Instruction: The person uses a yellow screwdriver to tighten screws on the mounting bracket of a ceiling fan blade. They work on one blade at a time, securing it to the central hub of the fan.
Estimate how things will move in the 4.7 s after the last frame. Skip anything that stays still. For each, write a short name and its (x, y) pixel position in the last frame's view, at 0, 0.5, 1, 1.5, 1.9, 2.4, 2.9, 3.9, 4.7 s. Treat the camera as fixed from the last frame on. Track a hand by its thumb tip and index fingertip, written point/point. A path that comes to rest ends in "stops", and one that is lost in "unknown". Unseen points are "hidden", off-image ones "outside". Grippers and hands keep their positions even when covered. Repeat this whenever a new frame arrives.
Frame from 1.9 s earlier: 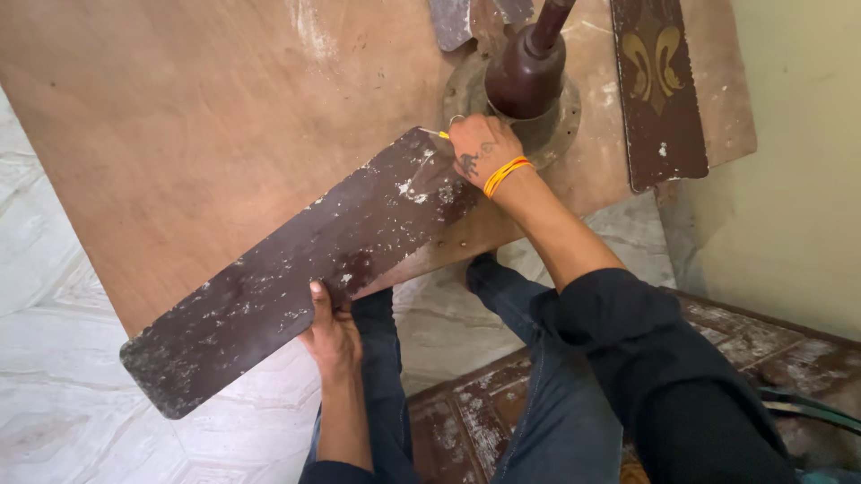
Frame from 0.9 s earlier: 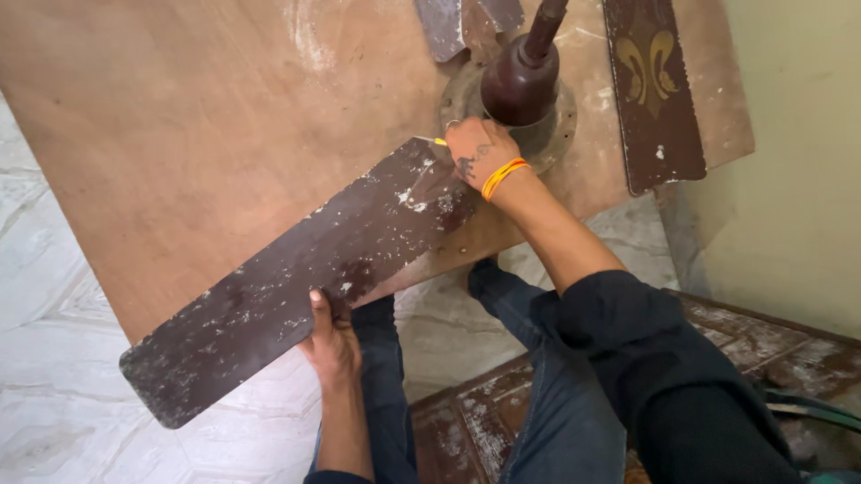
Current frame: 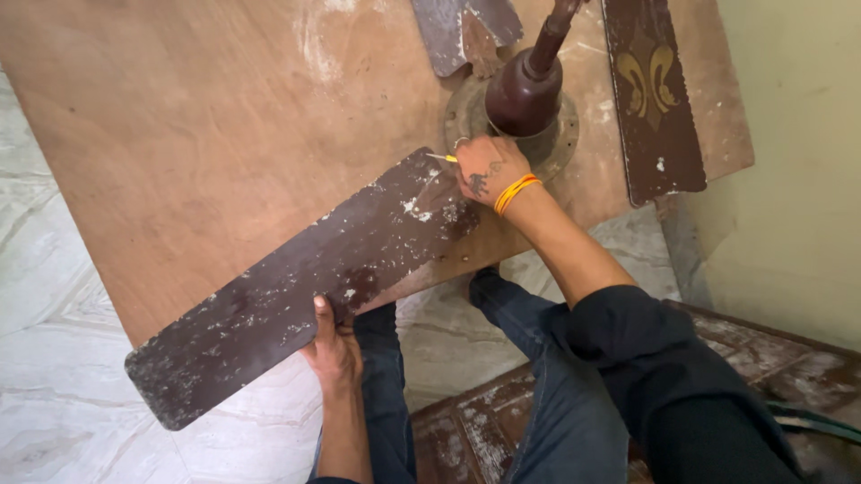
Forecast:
yellow screwdriver: (451, 159) (448, 155) (493, 194) (467, 248) (467, 252) (548, 192) (577, 184) (572, 175) (514, 176)
brown paint-flecked fan blade: (305, 285) (308, 284) (297, 244) (316, 226) (311, 223) (315, 224) (321, 245) (336, 280) (335, 295)
left hand: (320, 301)/(300, 286) (322, 303)/(299, 288) (292, 261)/(286, 251) (311, 273)/(310, 275) (401, 276)/(399, 265) (316, 265)/(303, 269) (315, 291)/(310, 286) (351, 322)/(345, 314) (364, 334)/(362, 332)
right hand: (461, 172)/(471, 167) (467, 176)/(472, 163) (479, 200)/(501, 207) (467, 263)/(474, 251) (467, 264)/(474, 255) (514, 195)/(516, 188) (548, 183)/(557, 173) (545, 166)/(551, 151) (489, 173)/(488, 161)

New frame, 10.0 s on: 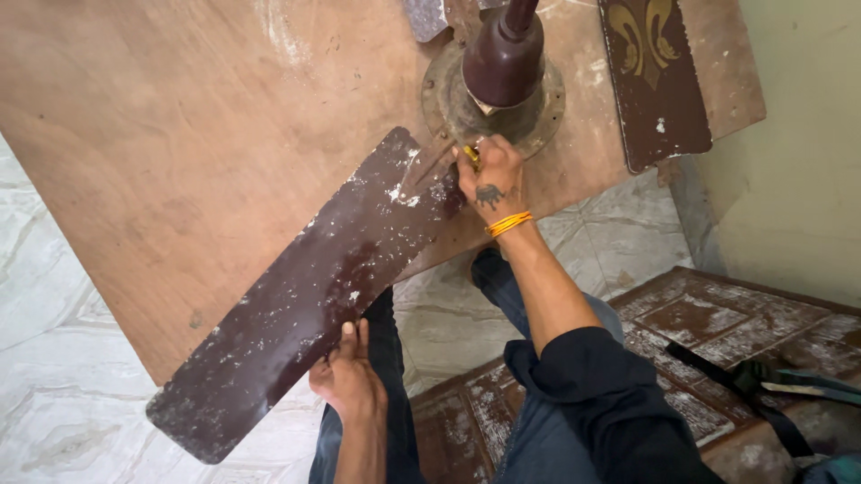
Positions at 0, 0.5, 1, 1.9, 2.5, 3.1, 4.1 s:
yellow screwdriver: (472, 155) (468, 154) (470, 157) (474, 154) (553, 137) (545, 146) (539, 149)
brown paint-flecked fan blade: (309, 290) (316, 292) (316, 292) (321, 288) (337, 273) (321, 268) (327, 240)
left hand: (345, 325)/(344, 334) (353, 330)/(350, 327) (351, 331)/(349, 329) (349, 328)/(346, 326) (347, 321)/(341, 314) (338, 308)/(345, 300) (431, 229)/(425, 224)
right hand: (457, 150)/(472, 152) (455, 146)/(470, 146) (455, 147)/(472, 148) (456, 147)/(473, 151) (531, 116)/(560, 100) (528, 132)/(553, 110) (520, 139)/(553, 111)

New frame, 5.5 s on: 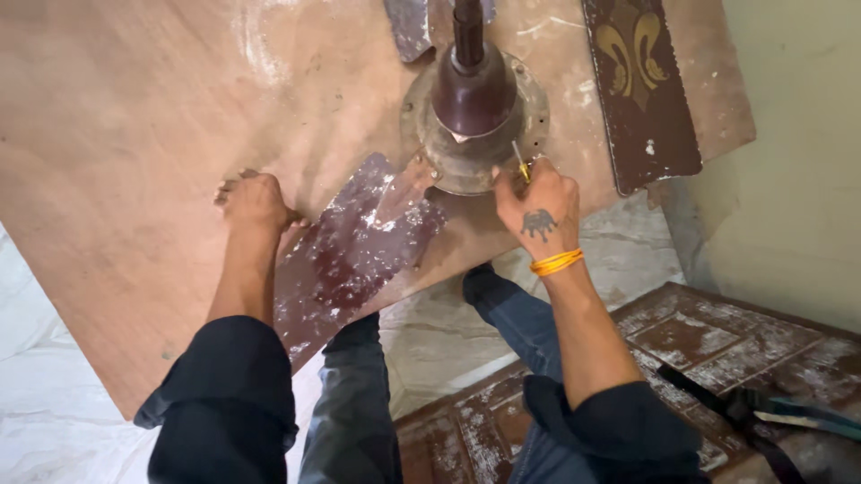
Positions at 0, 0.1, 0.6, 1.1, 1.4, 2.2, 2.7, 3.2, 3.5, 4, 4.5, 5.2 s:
yellow screwdriver: (523, 171) (505, 180) (495, 164) (551, 159) (582, 151) (561, 152) (555, 155) (575, 151) (528, 169) (495, 192) (495, 193) (484, 186)
brown paint-flecked fan blade: (312, 285) (312, 285) (312, 285) (312, 285) (312, 285) (300, 292) (312, 277) (300, 282) (274, 299) (278, 315) stops
ceiling fan motor hub with downrod: (474, 116) (476, 118) (476, 118) (476, 118) (476, 118) (484, 107) (491, 107) (499, 102) (494, 108) (487, 110) (481, 108) (479, 110)
left hand: (305, 224)/(234, 172) (307, 224)/(236, 175) (307, 224)/(274, 200) (309, 222)/(277, 201) (305, 222)/(271, 202) (400, 136)/(379, 131) (418, 134)/(415, 129) (423, 129)/(420, 123) (422, 136)/(420, 125) (421, 142)/(414, 128) stops
right hand: (497, 176)/(520, 173) (487, 194)/(498, 174) (497, 174)/(496, 140) (547, 150)/(549, 132) (556, 153)/(558, 143) (526, 135)/(558, 132) (538, 136)/(536, 144) (557, 136)/(555, 146) (528, 173)/(519, 189) (483, 195)/(485, 169) (485, 196)/(485, 185) (470, 185)/(478, 172)

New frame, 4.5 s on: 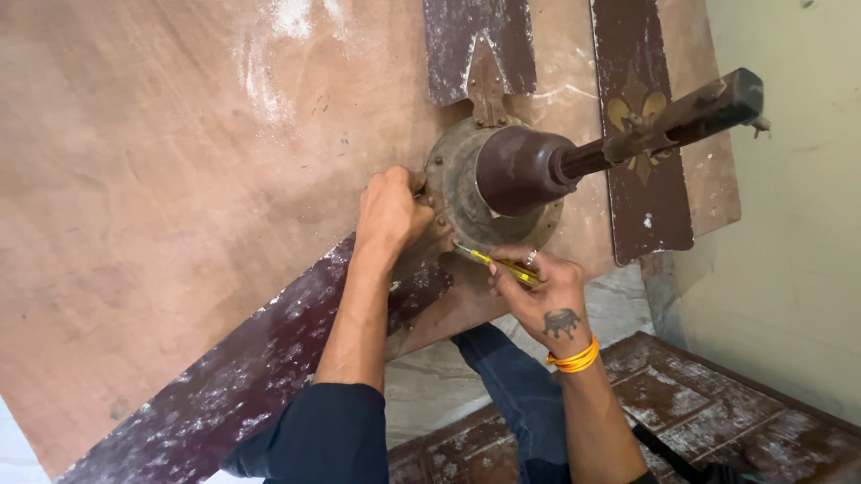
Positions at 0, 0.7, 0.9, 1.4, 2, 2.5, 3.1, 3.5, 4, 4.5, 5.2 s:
yellow screwdriver: (503, 266) (495, 261) (506, 253) (519, 244) (510, 244) (503, 242) (499, 240) (498, 251) (486, 258) (497, 244) (472, 248)
right hand: (493, 268)/(493, 256) (480, 258)/(490, 245) (501, 257)/(499, 238) (514, 247)/(520, 227) (499, 253)/(514, 223) (489, 249)/(503, 220) (487, 246)/(499, 221) (480, 240)/(501, 241) (475, 261)/(470, 241) (468, 234)/(491, 237) (461, 249)/(464, 232)

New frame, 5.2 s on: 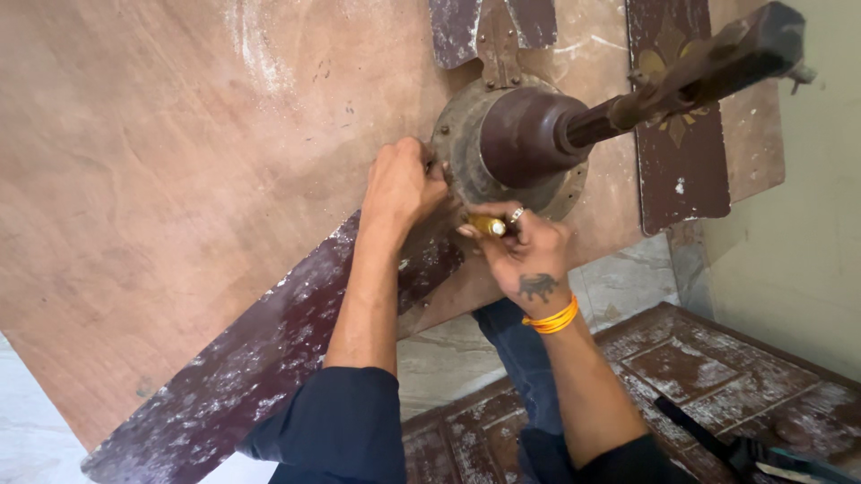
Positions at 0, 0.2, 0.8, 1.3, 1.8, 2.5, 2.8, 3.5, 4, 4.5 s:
yellow screwdriver: (486, 225) (480, 221) (499, 215) (490, 225) (532, 225) (502, 213) (501, 210) (503, 205) (500, 211) (499, 214)
right hand: (474, 225)/(477, 207) (463, 220)/(478, 211) (474, 221)/(480, 204) (460, 215)/(486, 220) (481, 206)/(508, 225) (479, 213)/(484, 196) (475, 208)/(480, 192) (470, 187)/(487, 200) (473, 204)/(481, 187) (473, 208)/(481, 189)

